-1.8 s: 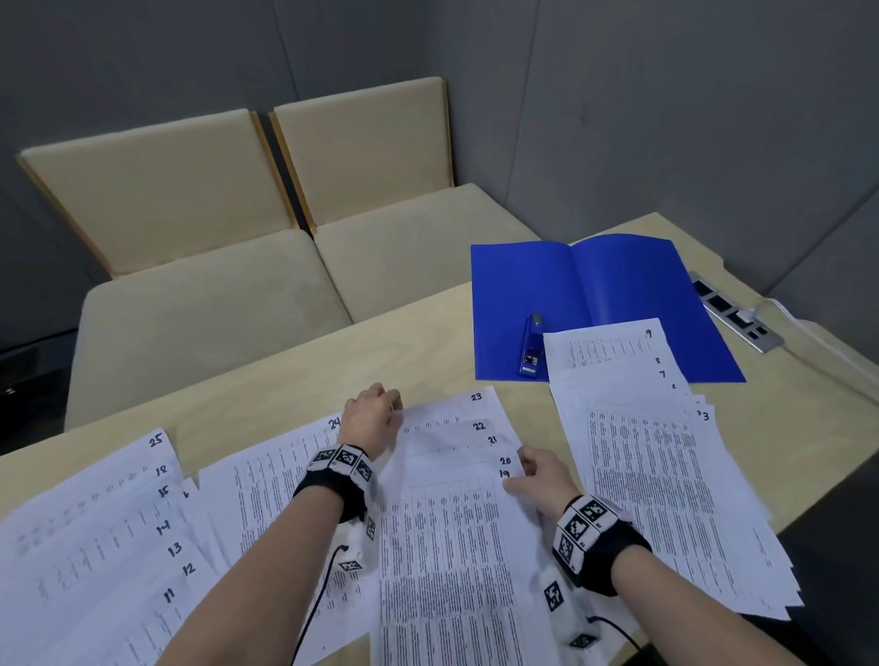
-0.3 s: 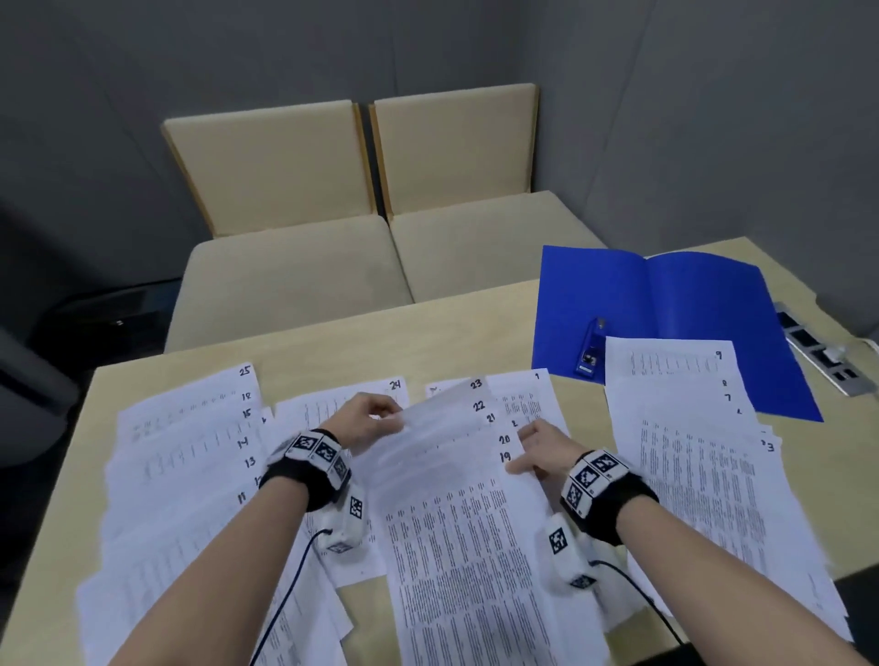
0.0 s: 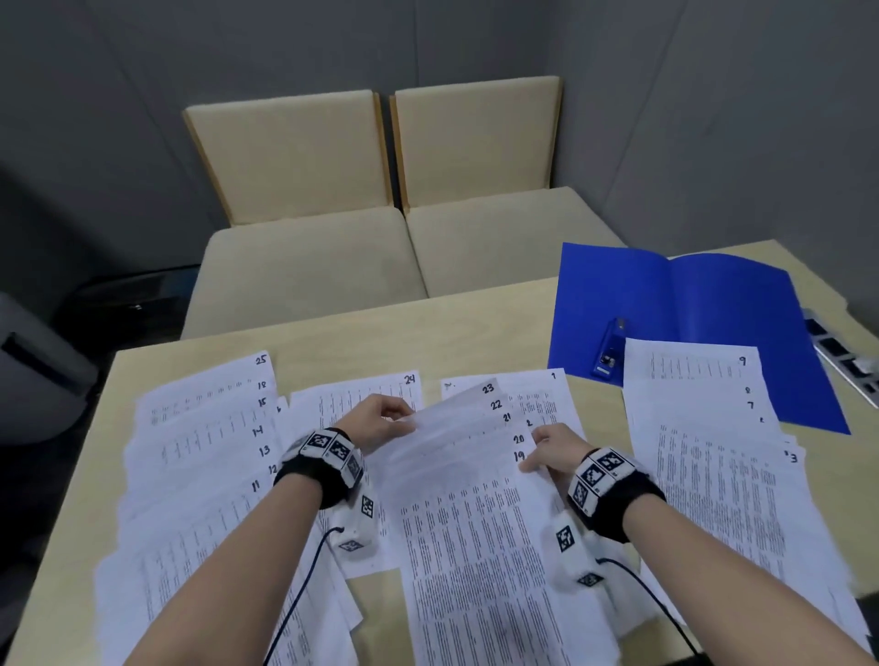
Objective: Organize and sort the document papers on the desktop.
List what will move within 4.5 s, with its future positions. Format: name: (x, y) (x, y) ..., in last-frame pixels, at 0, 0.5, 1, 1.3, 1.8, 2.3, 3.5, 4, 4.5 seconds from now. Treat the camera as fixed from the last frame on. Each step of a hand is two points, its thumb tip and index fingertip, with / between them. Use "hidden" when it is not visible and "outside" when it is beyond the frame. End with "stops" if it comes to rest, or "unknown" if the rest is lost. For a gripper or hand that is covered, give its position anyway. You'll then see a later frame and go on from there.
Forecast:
printed pages numbered 19–23: (478, 533) (469, 527) (476, 512) (463, 500) (412, 491) (405, 474) (408, 323) (385, 253) (310, 244)
printed sheet numbered 24: (354, 467) (354, 467) (358, 459) (364, 418) (377, 346) hidden hidden hidden hidden
left hand: (416, 422)/(415, 426) (403, 398)/(400, 410) (365, 384)/(364, 385) (381, 349)/(376, 361) (380, 343)/(376, 350) (325, 369)/(310, 364) (292, 330)/(327, 350) (229, 435)/(223, 382) (200, 416)/(199, 415)
right hand: (523, 469)/(532, 456) (517, 466)/(526, 457) (527, 459)/(516, 447) (516, 445)/(503, 427) (464, 423)/(457, 410) (471, 414)/(472, 416) (466, 322)/(471, 309) (434, 269)/(441, 264) (359, 252)/(370, 236)

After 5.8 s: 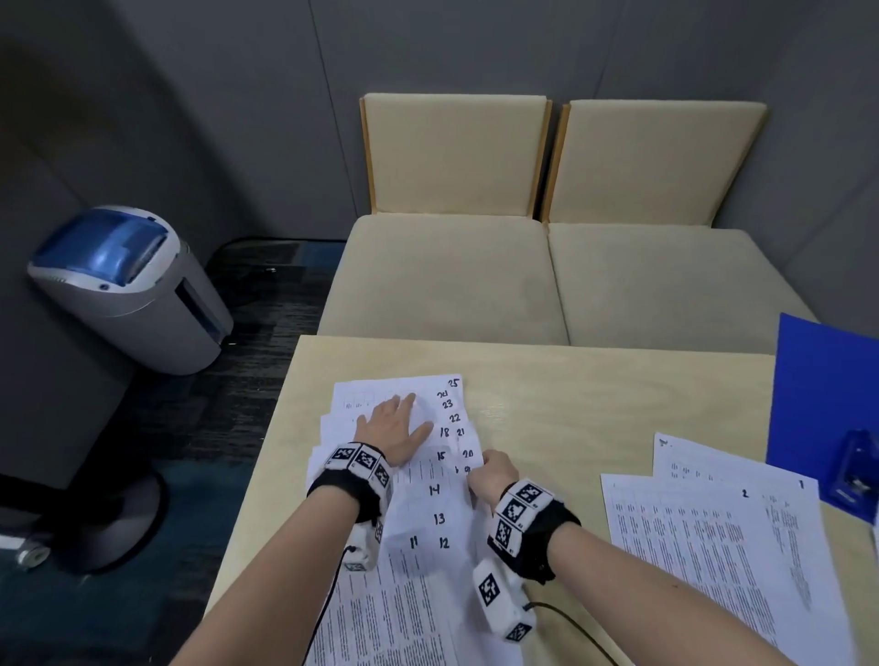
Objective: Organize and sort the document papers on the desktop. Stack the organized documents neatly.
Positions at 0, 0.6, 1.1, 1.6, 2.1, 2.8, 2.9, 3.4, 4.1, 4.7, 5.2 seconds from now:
stack of printed pages numbered 11–25: (398, 536) (381, 518) (381, 518) (381, 518) (381, 518) (381, 518) (381, 518) (381, 518) (381, 518) (381, 518) (424, 555)
printed sheet numbered 1: (783, 529) (783, 529) (783, 529) (810, 608) (753, 543) (758, 450) (793, 505) (830, 639) outside hidden hidden
printed sheet numbered 2: (694, 577) (694, 577) (714, 629) (803, 615) (840, 654) (789, 599) (793, 630) (817, 619) hidden hidden hidden
left hand: (427, 424)/(410, 393) (486, 439)/(493, 412) (640, 523)/(592, 490) (670, 518)/(631, 501) (707, 553)/(635, 510) (670, 413)/(647, 400) (690, 454)/(657, 440) (715, 562)/(697, 537) outside (608, 503)/(590, 482) (437, 556)/(400, 530)
right hand: (474, 474)/(468, 470) (574, 487)/(563, 475) (774, 587)/(785, 567) outside/(870, 571) outside outside/(849, 570) (873, 592)/(831, 559) (847, 600)/(831, 555) outside (775, 558)/(756, 525) (588, 532)/(579, 512)

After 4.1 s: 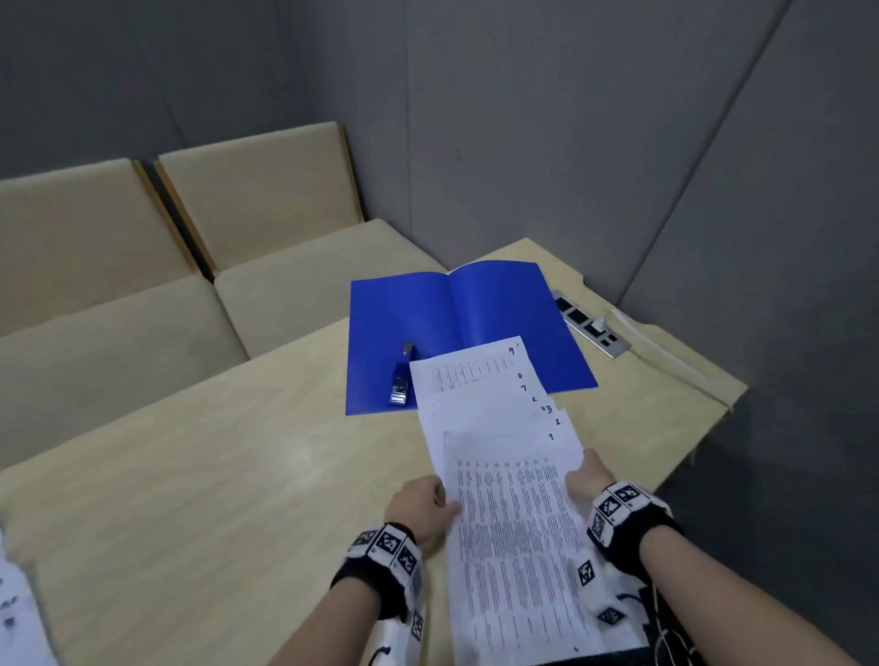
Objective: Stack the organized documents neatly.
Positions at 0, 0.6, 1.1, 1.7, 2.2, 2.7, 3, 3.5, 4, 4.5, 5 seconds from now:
stack of printed pages numbered 11–25: (16, 618) (16, 618) outside (83, 624) (94, 602) (88, 600) (28, 550) outside outside outside outside
left hand: (459, 500)/(443, 506) (146, 548)/(134, 538) outside outside (48, 619)/outside (8, 618)/outside outside outside outside outside outside
right hand: (573, 480)/(581, 454) (324, 488)/(311, 469) (175, 580)/(173, 564) (177, 522)/(222, 479) (192, 532)/(211, 490) (177, 551)/(185, 529) (137, 477)/(114, 451) (74, 423)/(85, 378) (98, 429)/(115, 384) (109, 397)/(115, 330) (137, 418)/(40, 369)

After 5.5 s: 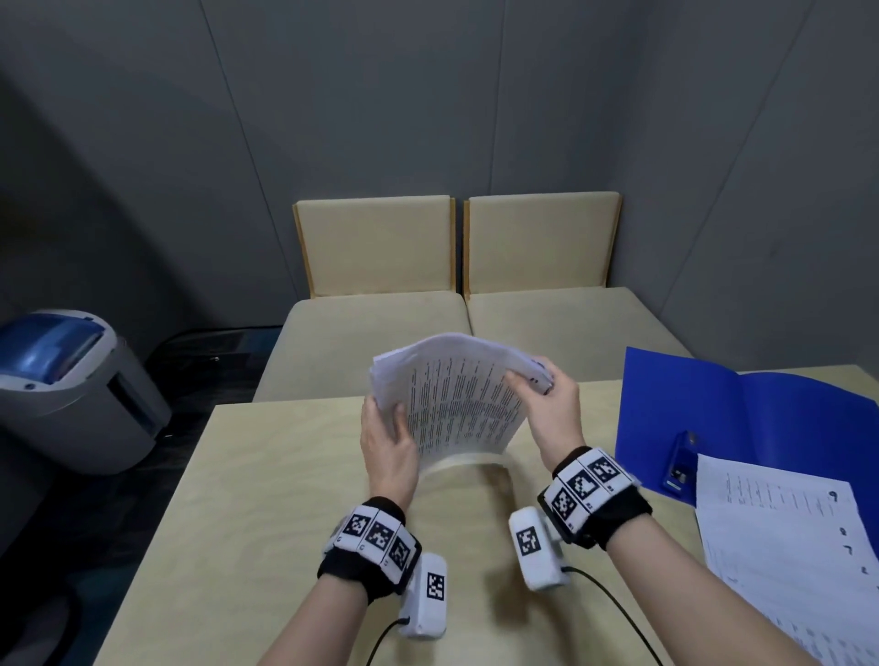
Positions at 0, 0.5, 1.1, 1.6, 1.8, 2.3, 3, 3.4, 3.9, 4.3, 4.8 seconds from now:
stack of printed pages numbered 11–25: (459, 401) (456, 423) (487, 547) (461, 544) stops
stack of low-numbered printed pages: (788, 560) (788, 560) (788, 560) (821, 631) (819, 631) (807, 597) (802, 370) (739, 372) (680, 443) (682, 451) (519, 535)
left hand: (399, 404)/(391, 392) (400, 438)/(394, 429) (457, 506)/(427, 476) (725, 549)/(685, 539) (746, 567)/(715, 563) (729, 573)/(687, 543) (737, 412)/(725, 393) (674, 378)/(669, 367) (622, 434)/(597, 408) (614, 434)/(616, 423) (446, 496)/(435, 479)
right hand: (507, 373)/(508, 369) (511, 419)/(520, 408) (570, 503)/(567, 484) (867, 658)/outside (855, 652)/outside (870, 626)/(858, 591) outside/(869, 391) (776, 408)/(775, 396) (713, 446)/(731, 422) (721, 452)/(729, 433) (570, 515)/(558, 494)

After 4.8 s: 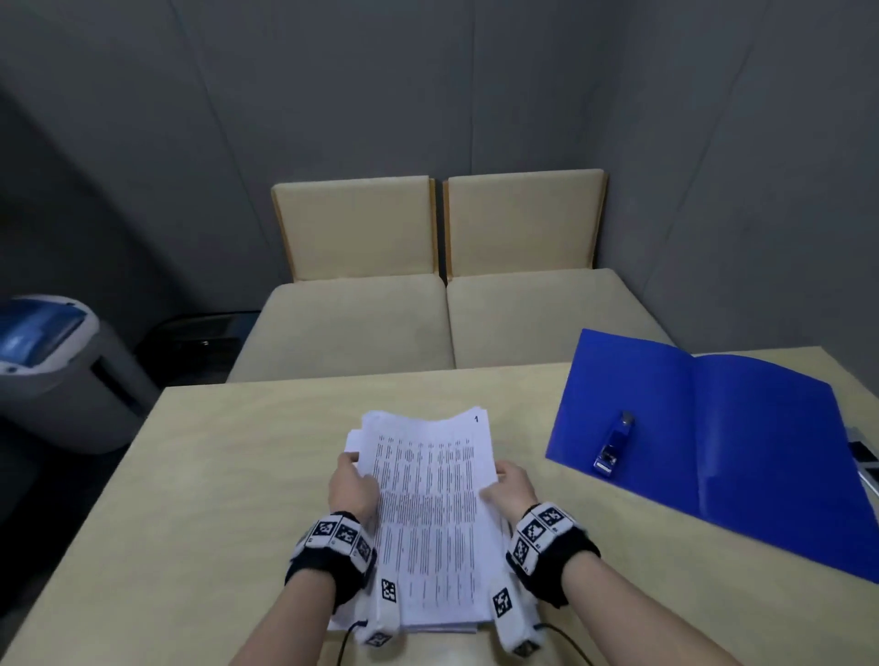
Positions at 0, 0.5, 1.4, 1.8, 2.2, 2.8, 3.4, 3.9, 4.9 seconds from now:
stack of low-numbered printed pages: (431, 515) (398, 516) (385, 427) (388, 417) (386, 417) (389, 419) (391, 426) (389, 425) (421, 432)
left hand: (363, 476)/(357, 459) (352, 499)/(330, 495) (352, 428)/(348, 413) (354, 411)/(334, 387) (347, 386)/(333, 378) (333, 346)/(336, 358) (388, 373)/(343, 346) (347, 397)/(338, 378) (371, 399)/(364, 390)
right hand: (486, 496)/(481, 475) (464, 504)/(465, 508) (449, 432)/(448, 412) (447, 391)/(462, 371) (466, 380)/(484, 339) (475, 387)/(460, 337) (479, 381)/(463, 346) (470, 378)/(487, 336) (483, 406)/(475, 391)

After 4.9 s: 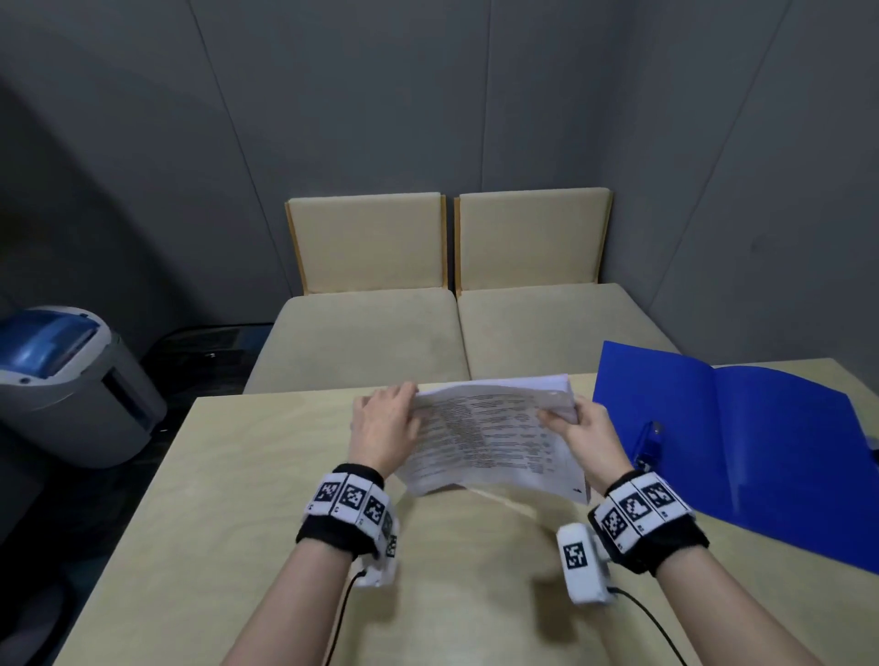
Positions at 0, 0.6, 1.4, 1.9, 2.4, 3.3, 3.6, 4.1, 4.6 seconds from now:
stack of low-numbered printed pages: (492, 437) (473, 454) (475, 455) (484, 454) (473, 435) (465, 466) (481, 552) (486, 555) (489, 554)
left hand: (426, 406)/(418, 397) (391, 432)/(387, 425) (426, 395)/(405, 407) (494, 416)/(509, 397) (423, 405)/(415, 386) (423, 472)/(417, 444) (430, 554)/(434, 547) (418, 461)/(416, 472) (414, 465)/(415, 468)
right hand: (538, 412)/(530, 398) (559, 439)/(568, 414) (561, 429)/(548, 417) (565, 421)/(574, 393) (515, 407)/(518, 389) (525, 461)/(514, 440) (538, 536)/(523, 525) (536, 536)/(526, 525) (527, 461)/(524, 451)

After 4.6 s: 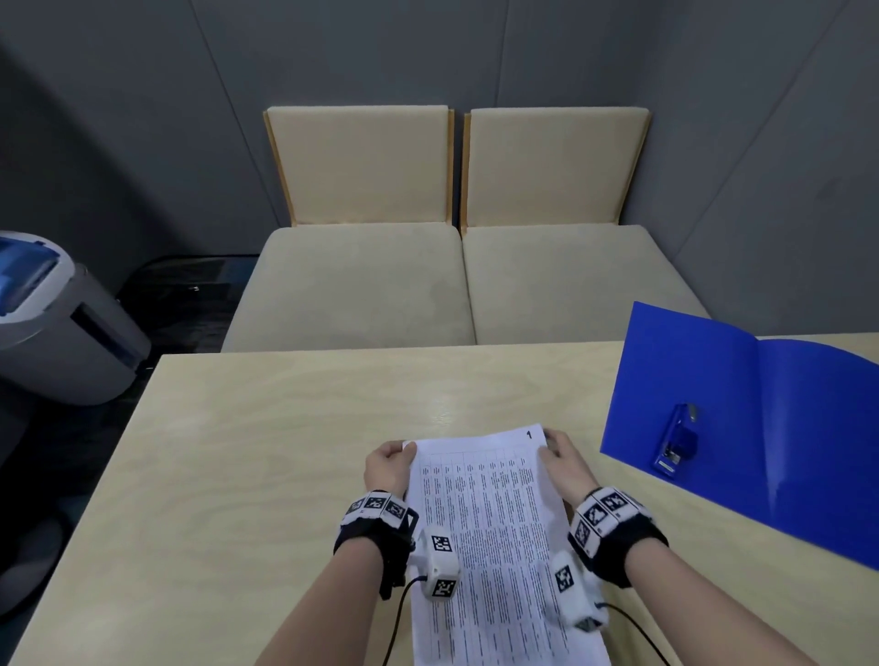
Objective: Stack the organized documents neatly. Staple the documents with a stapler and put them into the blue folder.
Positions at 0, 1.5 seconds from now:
left hand: (413, 445)/(413, 449) (396, 460)/(392, 449)
right hand: (543, 448)/(539, 434) (531, 436)/(517, 428)

